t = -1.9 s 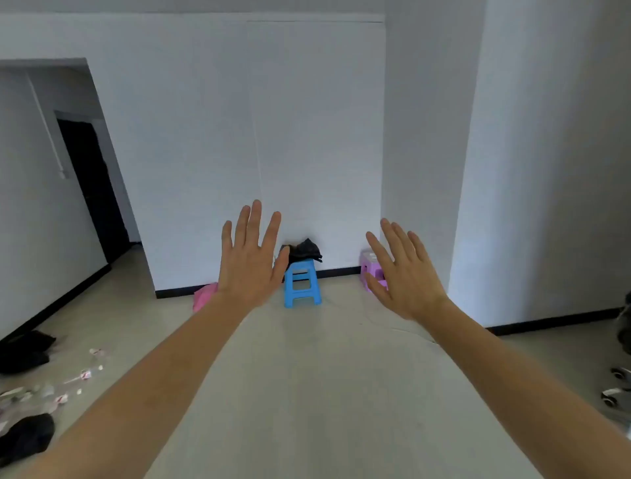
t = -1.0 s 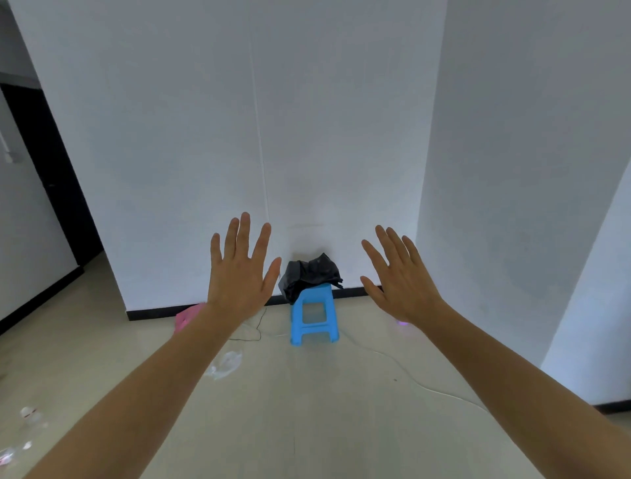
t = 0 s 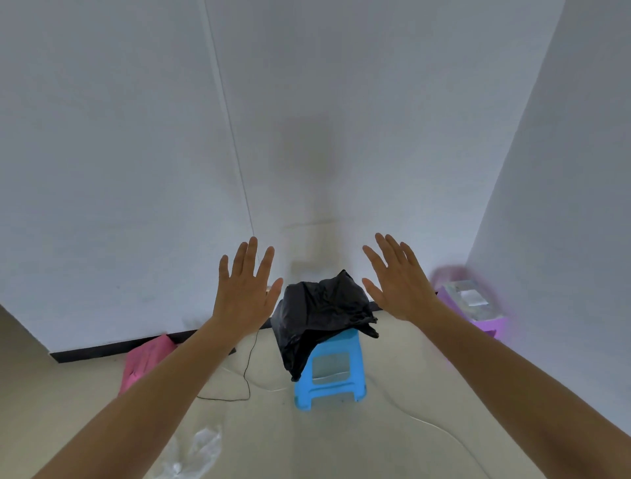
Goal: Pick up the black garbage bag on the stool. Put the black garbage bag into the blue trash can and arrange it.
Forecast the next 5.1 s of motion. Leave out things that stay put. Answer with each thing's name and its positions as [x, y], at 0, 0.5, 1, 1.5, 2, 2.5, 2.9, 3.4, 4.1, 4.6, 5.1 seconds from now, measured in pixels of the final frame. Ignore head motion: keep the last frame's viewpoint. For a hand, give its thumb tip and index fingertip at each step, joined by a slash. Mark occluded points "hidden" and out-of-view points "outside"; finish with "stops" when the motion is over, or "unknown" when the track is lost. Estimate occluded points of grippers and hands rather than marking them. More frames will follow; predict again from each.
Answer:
black garbage bag: [320, 311] [320, 311] [320, 311] [319, 294] [385, 272] outside hidden hidden hidden hidden hidden
left hand: [279, 281]/[267, 253] [305, 258]/[298, 246] [316, 327]/[306, 311] [302, 279]/[305, 274] [380, 232]/[383, 229] outside unknown
right hand: [366, 279]/[370, 249] [355, 252]/[358, 239] [353, 318]/[347, 298] [351, 273]/[350, 272] [415, 261]/[435, 260] outside unknown

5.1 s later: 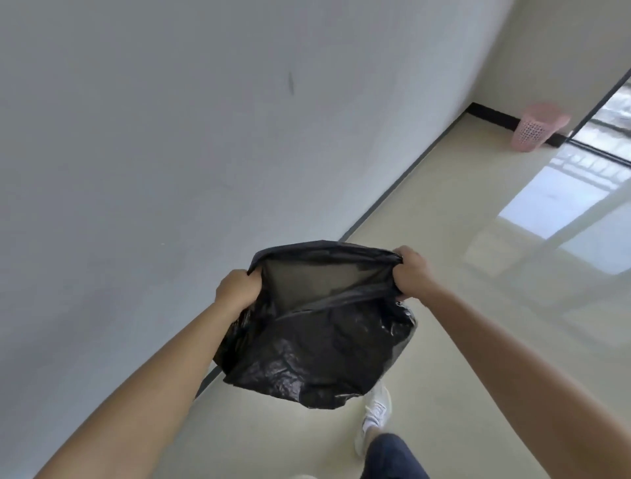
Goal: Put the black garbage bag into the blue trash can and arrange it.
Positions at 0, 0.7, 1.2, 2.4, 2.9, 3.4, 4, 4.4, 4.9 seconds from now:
black garbage bag: [315, 326] [309, 286] [299, 313] [307, 312] [308, 307] [310, 308] [318, 302] [316, 304] [321, 309]
blue plastic trash can: [315, 291] [315, 291] [315, 291] [315, 291] [321, 310] [320, 312] [324, 331] stops
left hand: [261, 266]/[258, 287] [285, 294]/[274, 298] [288, 310]/[278, 309] [285, 298]/[275, 306] [284, 294]/[282, 293] [292, 295]/[287, 303] [309, 291]/[299, 286] [313, 316]/[307, 303] [317, 335]/[320, 333]
right hand: [407, 269]/[388, 261] [350, 265]/[342, 252] [325, 313]/[314, 298] [326, 288]/[322, 286] [320, 281]/[324, 278] [315, 277]/[322, 280] [329, 287]/[330, 274] [340, 296]/[332, 296] [352, 315]/[350, 314]

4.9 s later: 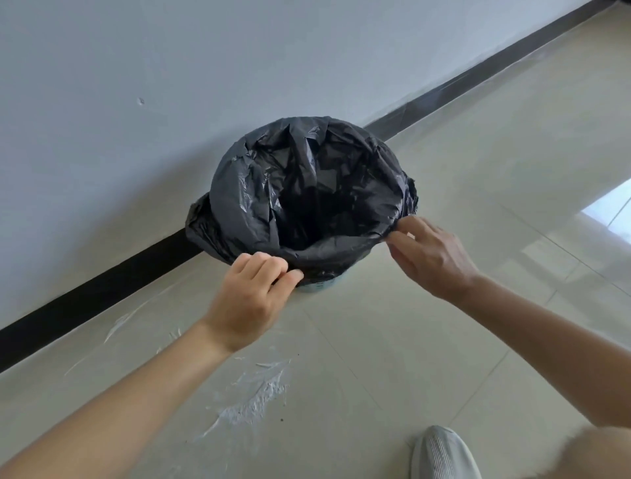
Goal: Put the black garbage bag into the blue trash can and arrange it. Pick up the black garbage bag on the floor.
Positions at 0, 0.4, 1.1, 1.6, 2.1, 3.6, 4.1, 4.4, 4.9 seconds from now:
black garbage bag: [308, 198] [302, 190] [297, 185] [293, 186] [296, 180] hidden hidden hidden hidden
left hand: [284, 273]/[293, 268] [256, 213]/[233, 199] [241, 208]/[221, 160] [256, 192]/[226, 161] [246, 185]/[221, 169] unknown
right hand: [396, 240]/[390, 238] [411, 188]/[399, 185] [350, 159]/[346, 98] [316, 191]/[288, 173] [377, 178]/[375, 135] unknown

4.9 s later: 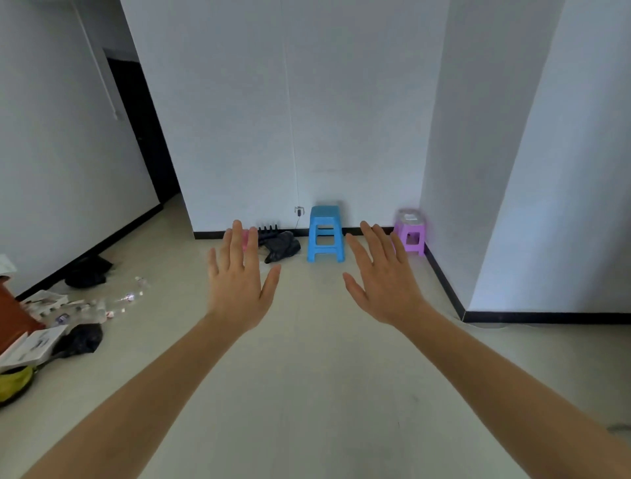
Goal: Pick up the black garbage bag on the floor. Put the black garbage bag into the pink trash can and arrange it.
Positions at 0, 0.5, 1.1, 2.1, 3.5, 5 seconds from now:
black garbage bag: [281, 246] [281, 246] [281, 246] [281, 246] [276, 230] [285, 226]
left hand: [274, 265]/[250, 234] [263, 189]/[250, 175] [250, 155]/[244, 149] [251, 168]/[249, 165] [271, 223]/[275, 222] [299, 209]/[298, 205]
right hand: [348, 276]/[353, 240] [303, 195]/[306, 179] [279, 160]/[282, 150] [268, 174]/[272, 171] [283, 223]/[283, 225] [269, 219]/[263, 230]

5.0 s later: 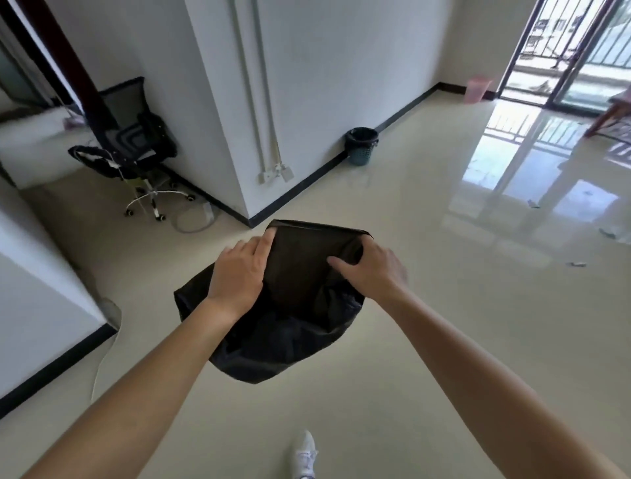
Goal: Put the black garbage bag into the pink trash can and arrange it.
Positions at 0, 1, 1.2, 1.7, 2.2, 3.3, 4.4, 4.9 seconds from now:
black garbage bag: [286, 301] [440, 112] [438, 97] [479, 55] [501, 27] [515, 10] [507, 31] [493, 52]
left hand: [250, 269]/[268, 230] [425, 85]/[433, 78] [424, 83]/[428, 67] [459, 50]/[471, 36] [485, 25]/[490, 10] [497, 12]/[502, 4] [501, 27]/[496, 25] [483, 56]/[481, 49]
right hand: [332, 257]/[356, 245] [472, 107]/[483, 87] [472, 96]/[476, 78] [511, 53]/[517, 40] [524, 30]/[529, 15] [532, 6]/[535, 1] [523, 30]/[522, 24] [508, 51]/[509, 46]

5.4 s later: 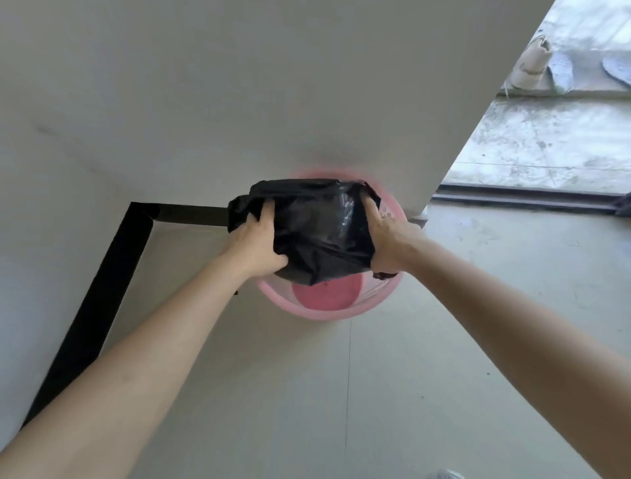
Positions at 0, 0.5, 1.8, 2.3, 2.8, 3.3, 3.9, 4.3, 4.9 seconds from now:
black garbage bag: [315, 229] [330, 280] [330, 238] [334, 260] [311, 240] [314, 242] [329, 238] [320, 246] [324, 258]
pink plastic trash can: [330, 272] [330, 272] [330, 272] [346, 303] [303, 280] [314, 286] [324, 298] stops
left hand: [286, 258]/[274, 196] [312, 283]/[322, 260] [269, 193]/[280, 178] [306, 221]/[284, 230] [262, 201]/[245, 213] [261, 214]/[257, 198] [250, 223]/[255, 210] [290, 266]/[276, 242] [270, 324]/[267, 311]
right hand: [384, 254]/[365, 188] [342, 265]/[361, 271] [390, 198]/[377, 179] [373, 207]/[374, 206] [402, 233]/[388, 230] [419, 213]/[413, 183] [411, 281]/[402, 275] [343, 290]/[341, 261] [350, 326]/[340, 324]

